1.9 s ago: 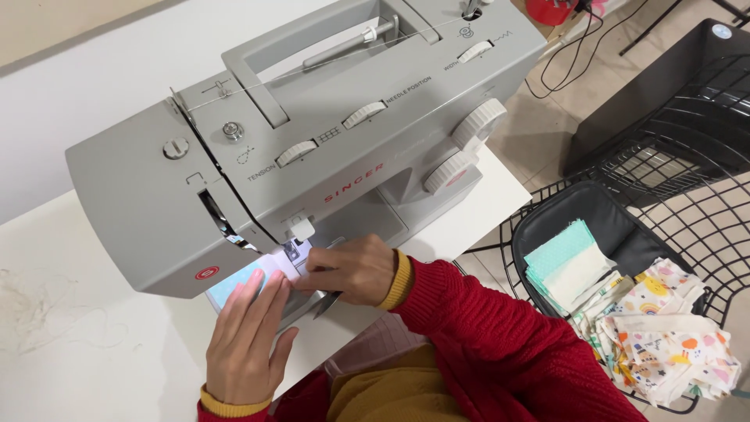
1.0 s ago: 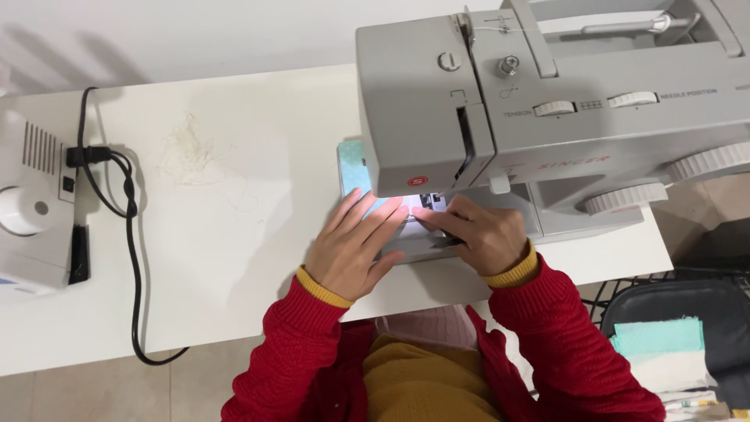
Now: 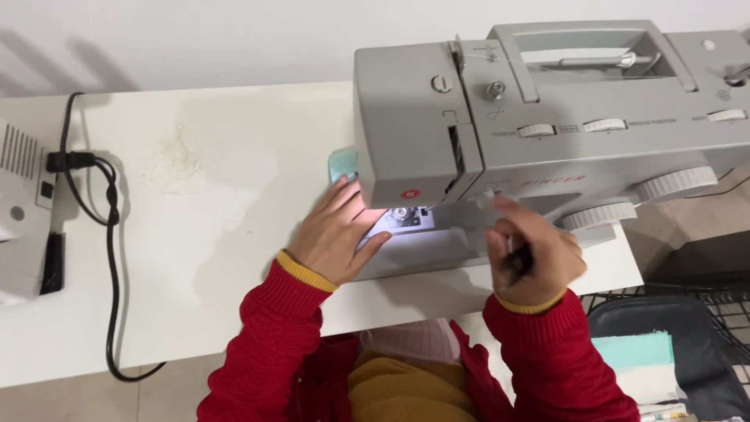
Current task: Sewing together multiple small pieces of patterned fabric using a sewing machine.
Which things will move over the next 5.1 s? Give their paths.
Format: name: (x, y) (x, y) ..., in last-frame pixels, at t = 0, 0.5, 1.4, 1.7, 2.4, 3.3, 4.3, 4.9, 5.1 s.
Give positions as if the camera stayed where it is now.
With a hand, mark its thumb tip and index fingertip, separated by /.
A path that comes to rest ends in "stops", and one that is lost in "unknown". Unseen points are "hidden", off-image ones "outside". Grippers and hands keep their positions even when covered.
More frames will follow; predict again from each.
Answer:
teal and white fabric piece: (347, 170) (350, 168) (352, 170) (355, 172) (383, 236) (377, 241) (340, 223) (300, 285) (303, 290)
black thread snips: (516, 263) (509, 256) (503, 239) (481, 233) (454, 202) (415, 211) hidden (415, 243) (369, 244)
left hand: (391, 233)/(382, 212) (395, 234)/(374, 220) (396, 233)/(376, 217) (394, 229)/(379, 191) (364, 216)/(359, 187) (366, 215)/(354, 221) (337, 191)/(325, 184) (301, 266)/(298, 259) (302, 275)/(295, 267)
right hand: (494, 222)/(512, 204) (496, 211)/(493, 203) (483, 221)/(467, 224) (487, 172)/(481, 195) (468, 169)/(462, 188) (415, 226)/(430, 208) (717, 128)/(709, 134) (410, 252)/(427, 244) (366, 254)/(388, 249)

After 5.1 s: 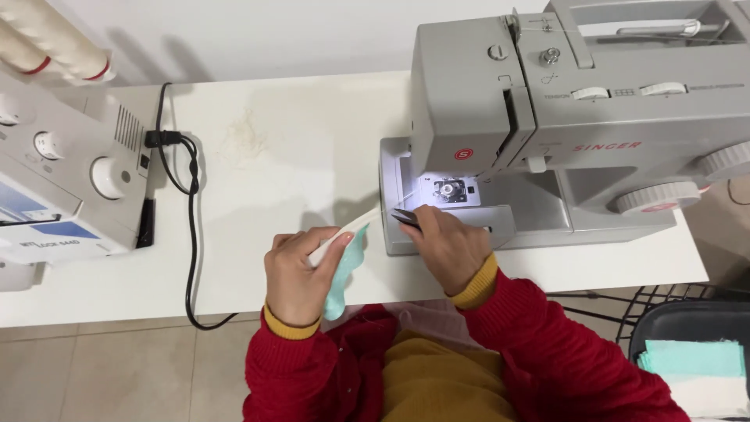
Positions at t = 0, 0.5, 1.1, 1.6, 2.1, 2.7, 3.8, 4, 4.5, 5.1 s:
teal and white fabric piece: (347, 252) (345, 259) (437, 236) (457, 222) (476, 216) (473, 216) (418, 239) (453, 246) outside outside
black thread snips: (408, 218) (392, 218) (522, 213) (525, 188) (398, 230) (396, 231) (451, 244) (461, 267) outside outside
left hand: (347, 238)/(340, 231) (349, 241)/(343, 237) (384, 233)/(385, 231) (379, 230)/(380, 226) (383, 241)/(383, 235) (366, 236)/(369, 229) (385, 242)/(372, 218) (407, 259)/(403, 238) (472, 254)/(486, 231) (448, 246)/(459, 238)
right hand: (404, 228)/(425, 224) (388, 226)/(413, 229) (504, 204)/(501, 190) (506, 184)/(532, 167) (394, 241)/(419, 236) (392, 239)/(414, 236) (425, 240)/(429, 212) (444, 273)/(439, 239) outside outside

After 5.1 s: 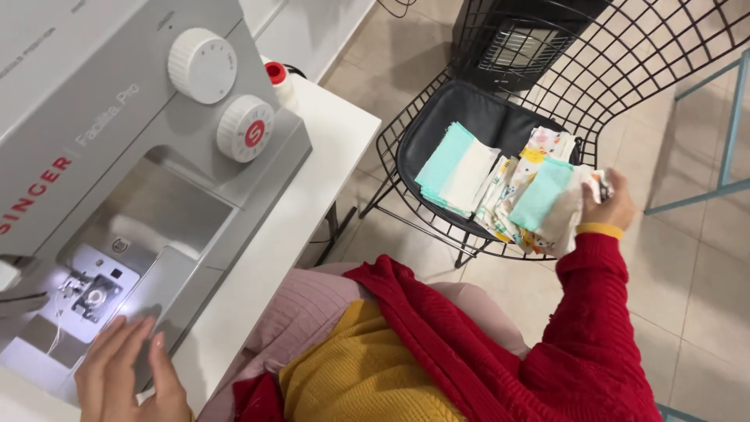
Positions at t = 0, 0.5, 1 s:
black thread snips: (604, 189) (461, 189) (469, 193)
left hand: (153, 338)/(147, 327) (156, 343)/(155, 338) (166, 344)/(164, 332)
right hand: (587, 185)/(613, 174) (450, 194)/(457, 187) (456, 198)/(456, 192)

